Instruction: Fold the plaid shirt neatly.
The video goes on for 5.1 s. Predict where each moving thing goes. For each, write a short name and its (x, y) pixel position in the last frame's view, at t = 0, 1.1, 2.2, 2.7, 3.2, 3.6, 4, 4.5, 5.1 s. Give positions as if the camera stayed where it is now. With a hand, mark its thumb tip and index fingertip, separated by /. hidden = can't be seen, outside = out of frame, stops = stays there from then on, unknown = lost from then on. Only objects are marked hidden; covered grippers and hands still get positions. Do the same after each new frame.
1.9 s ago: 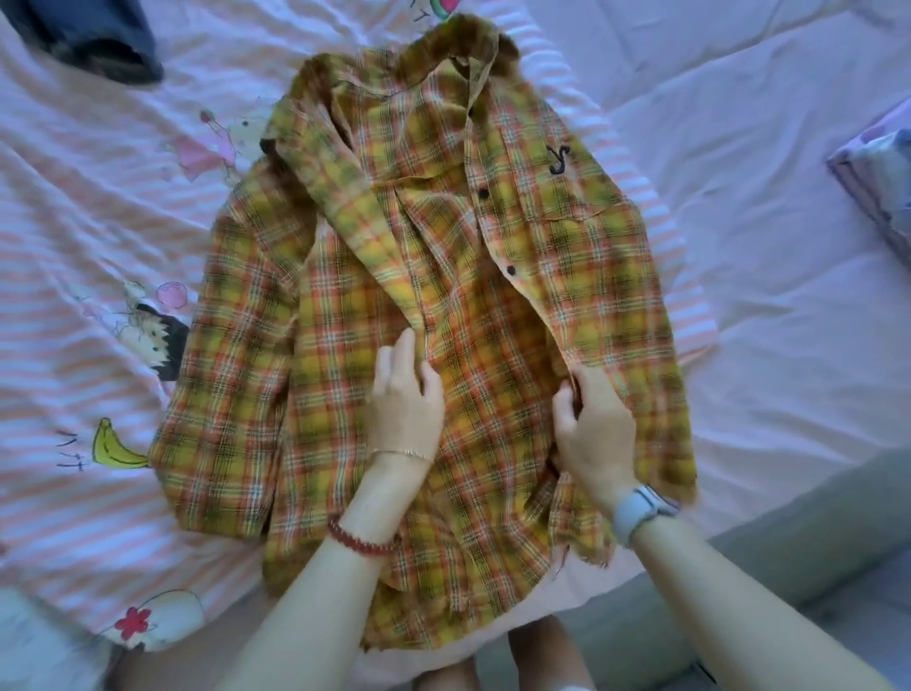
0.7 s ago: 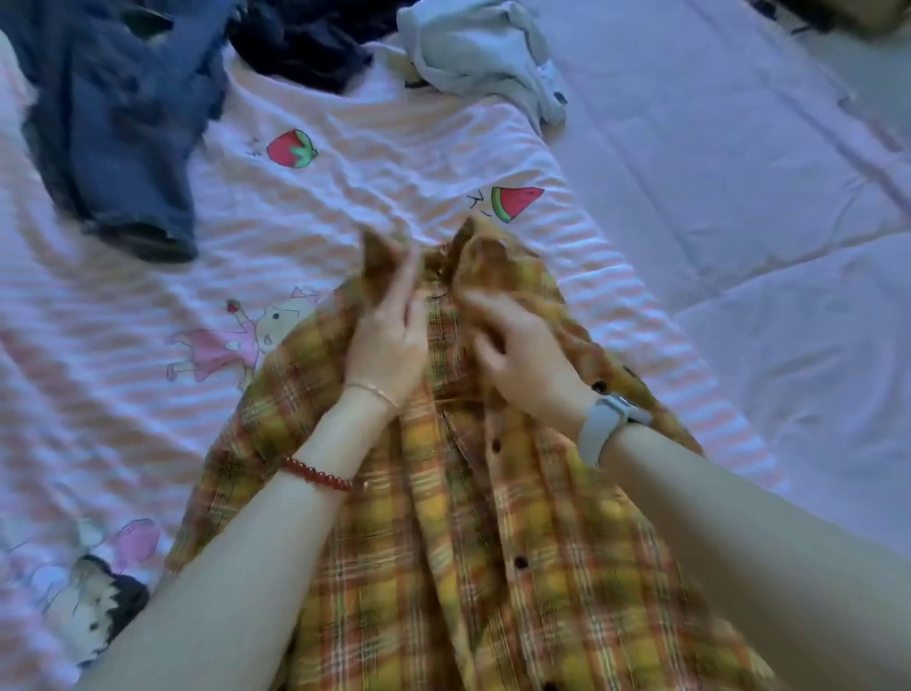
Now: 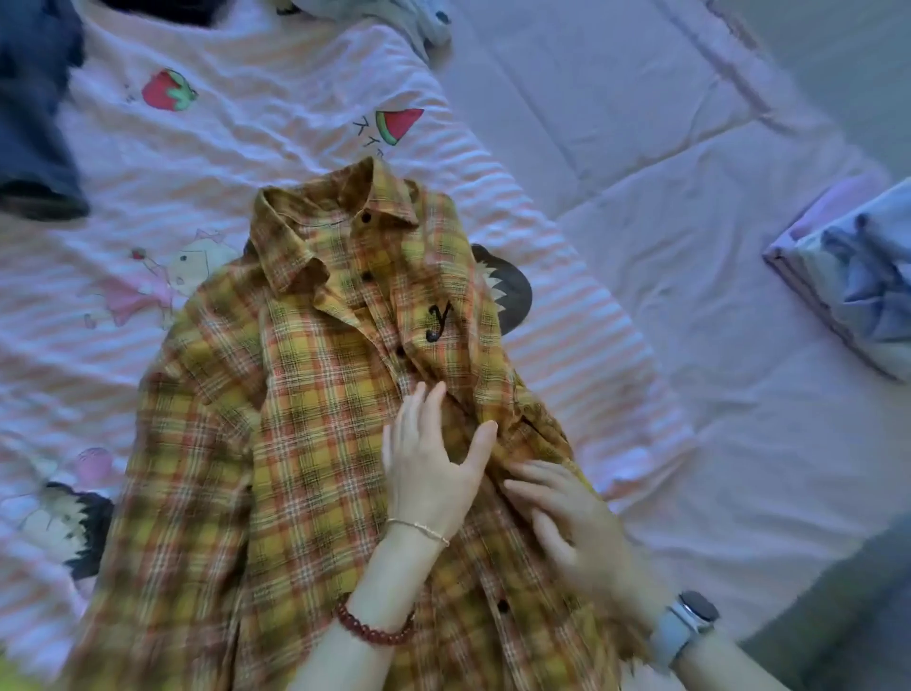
yellow plaid shirt: (363, 449) (447, 457) (440, 440) (426, 445) (484, 432) (487, 421) (579, 366) (449, 482) (408, 461)
left hand: (488, 415)/(444, 373) (480, 389)/(494, 381) unknown
right hand: (531, 507)/(499, 486) (593, 458)/(598, 475) (687, 493)/(679, 468) (723, 569)/(725, 572) (766, 375)/(764, 375) (818, 274)/(791, 298) outside (259, 372)/(244, 209) (610, 371)/(603, 352)

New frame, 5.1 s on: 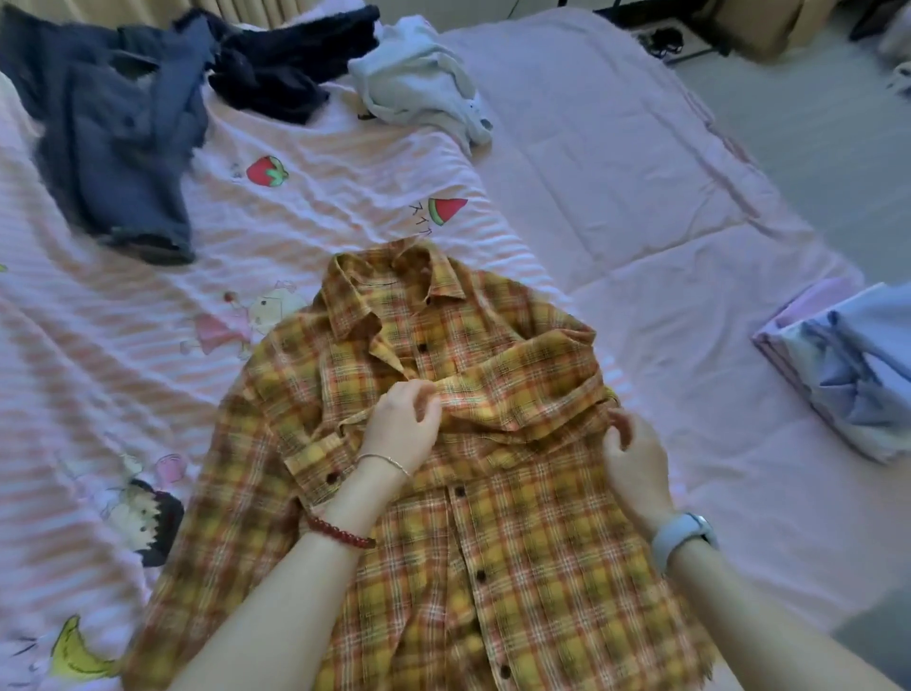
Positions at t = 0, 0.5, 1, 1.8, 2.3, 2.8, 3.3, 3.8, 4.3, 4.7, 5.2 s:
yellow plaid shirt: (434, 492) (485, 466) (494, 460) (479, 467) (460, 471) (449, 481) (448, 470) (440, 479) (446, 474) (461, 472) (483, 458)
left hand: (435, 392)/(434, 383) (568, 305)/(562, 318) (573, 301)/(565, 313) (551, 288)/(533, 293) (460, 364)/(453, 375) (404, 415)/(375, 404) (333, 374)/(315, 373) (360, 465)/(371, 451) (430, 403)/(417, 399) (558, 314)/(545, 292) (535, 272)/(523, 276)
right hand: (610, 429)/(605, 412) (606, 411)/(605, 408) (616, 412)/(614, 409) (611, 468)/(598, 434) (540, 397)/(531, 360) (509, 326)/(504, 317) (493, 307)/(486, 299) (452, 406)/(438, 375) (580, 377)/(578, 357) (597, 429)/(600, 429) (602, 417)/(608, 423)

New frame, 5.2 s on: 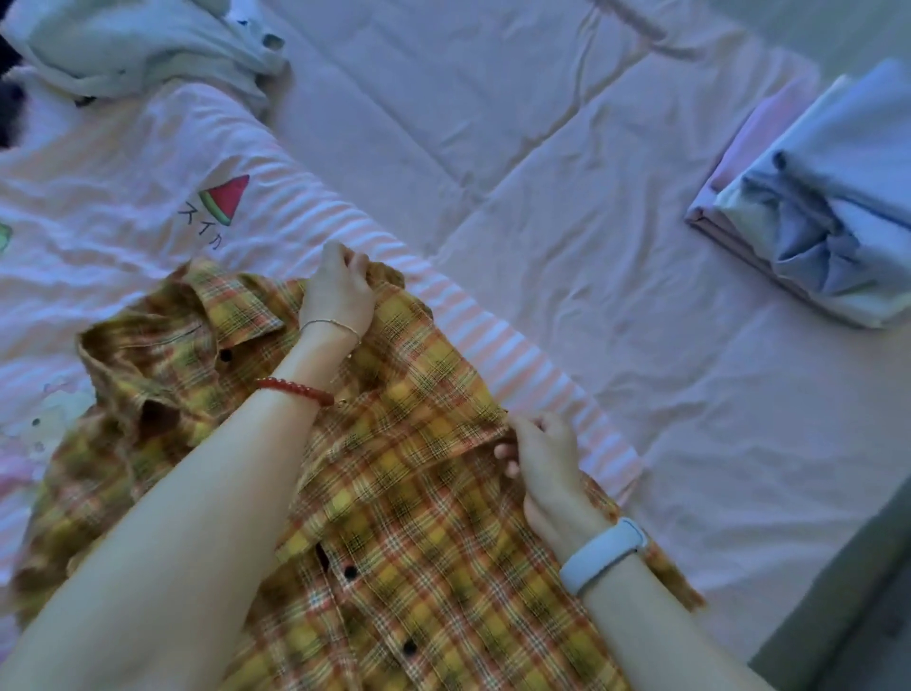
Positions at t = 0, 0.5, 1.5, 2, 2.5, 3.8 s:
yellow plaid shirt: (349, 541) (339, 549) (318, 575) (251, 656) outside outside
left hand: (355, 252)/(350, 259) (381, 267)/(374, 304) (116, 498)/(82, 515) unknown
right hand: (503, 414)/(509, 424) (522, 420)/(523, 402) (295, 461)/(284, 407) outside outside outside

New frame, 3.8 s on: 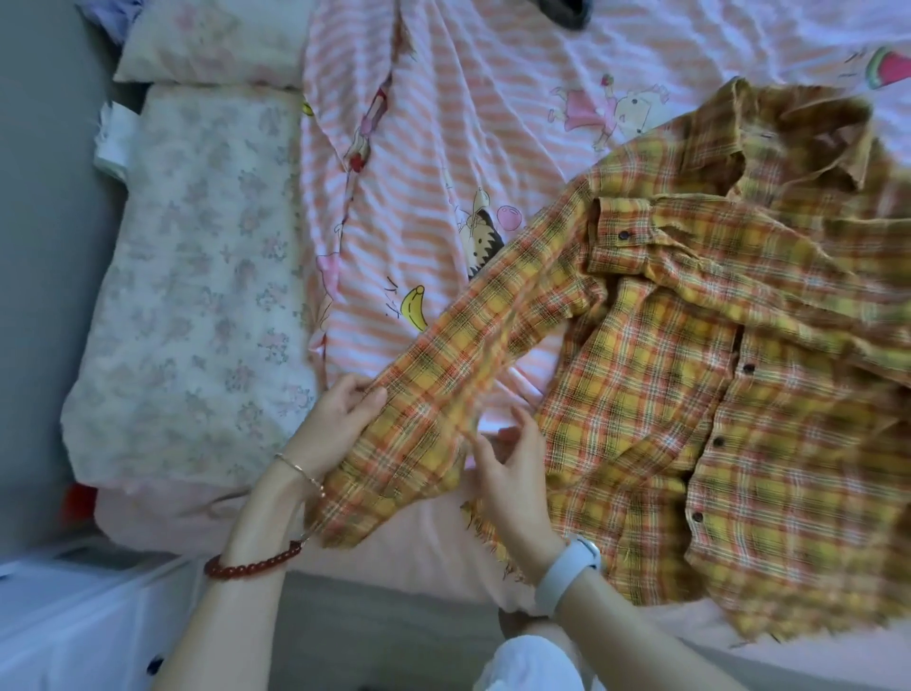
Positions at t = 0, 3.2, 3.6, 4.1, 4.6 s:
yellow plaid shirt: (719, 363) (741, 370) (745, 378) (746, 387) (754, 392)
left hand: (386, 386)/(391, 394) (576, 581)/(568, 528) (667, 579)/(661, 547) (715, 559)/(700, 531) (739, 601)/(727, 611)
right hand: (477, 426)/(493, 403) (712, 618)/(708, 617) (717, 589)/(725, 585) (778, 581)/(762, 569) (787, 631)/(769, 605)

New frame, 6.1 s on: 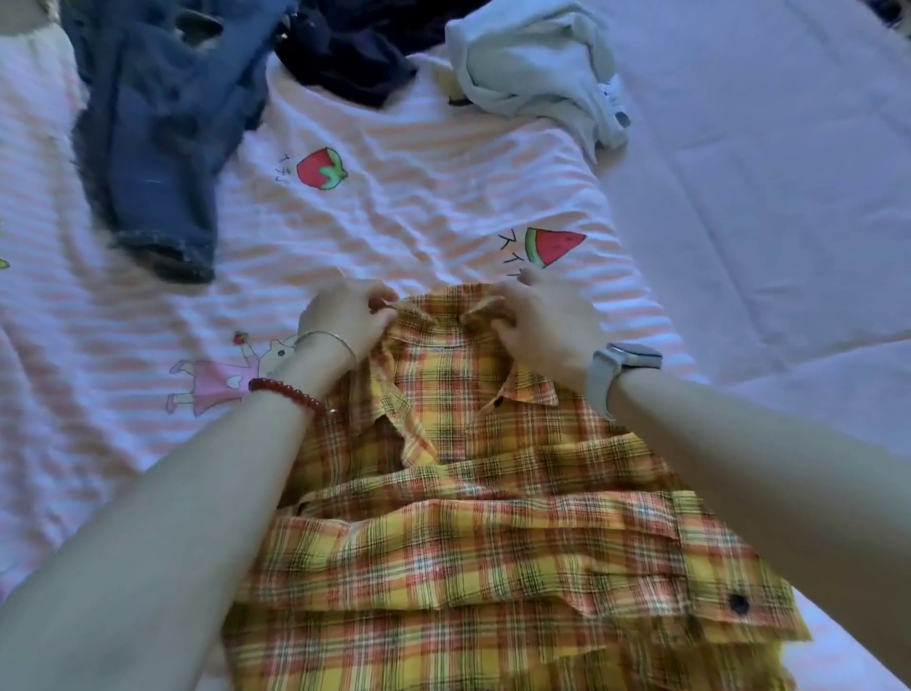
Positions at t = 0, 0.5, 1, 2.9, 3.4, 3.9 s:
yellow plaid shirt: (484, 584) (479, 614) (498, 620) outside outside outside
right hand: (491, 309)/(491, 281) (534, 302)/(515, 310) (507, 327)/(497, 336) outside (633, 576)/(636, 500) (646, 507)/(635, 469)

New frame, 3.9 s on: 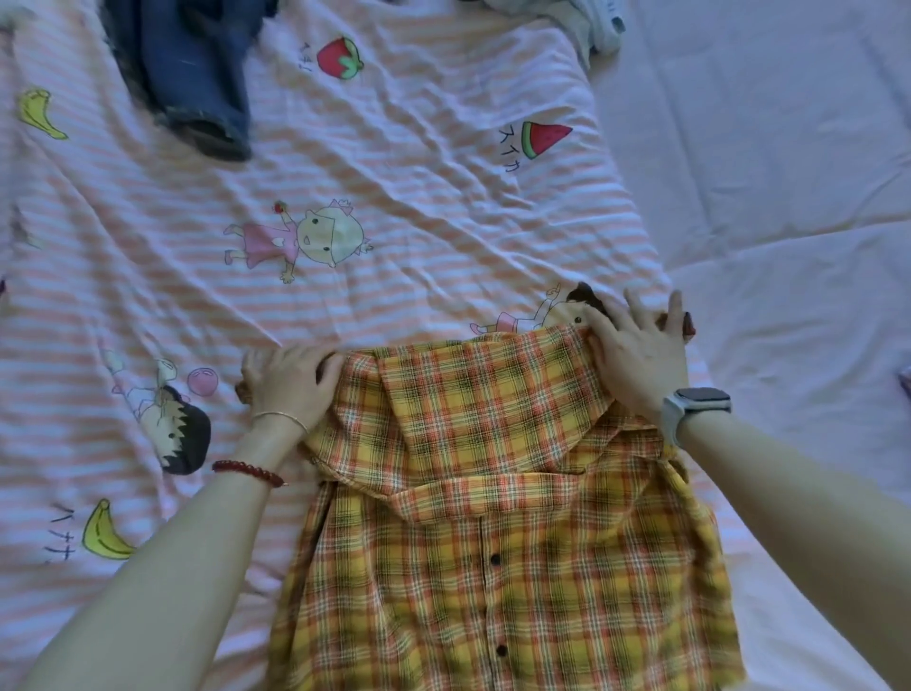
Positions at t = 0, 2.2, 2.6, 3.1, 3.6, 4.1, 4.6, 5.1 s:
yellow plaid shirt: (491, 513) (481, 494) (473, 506) (464, 488) (472, 490) (481, 488) (459, 489) (467, 485)
left hand: (334, 353)/(333, 348) (327, 568)/(343, 520) (311, 420)/(271, 413) (195, 398)/(216, 408) (269, 488)/(268, 512) (236, 494)/(222, 490) (487, 416)/(458, 364) (558, 461)/(530, 405)
right hand: (597, 334)/(592, 312) (677, 527)/(655, 498) (544, 448)/(539, 415) (511, 406)/(518, 362) (426, 468)/(425, 416) (441, 453)/(439, 409) (652, 343)/(666, 331) (655, 327)/(658, 337)

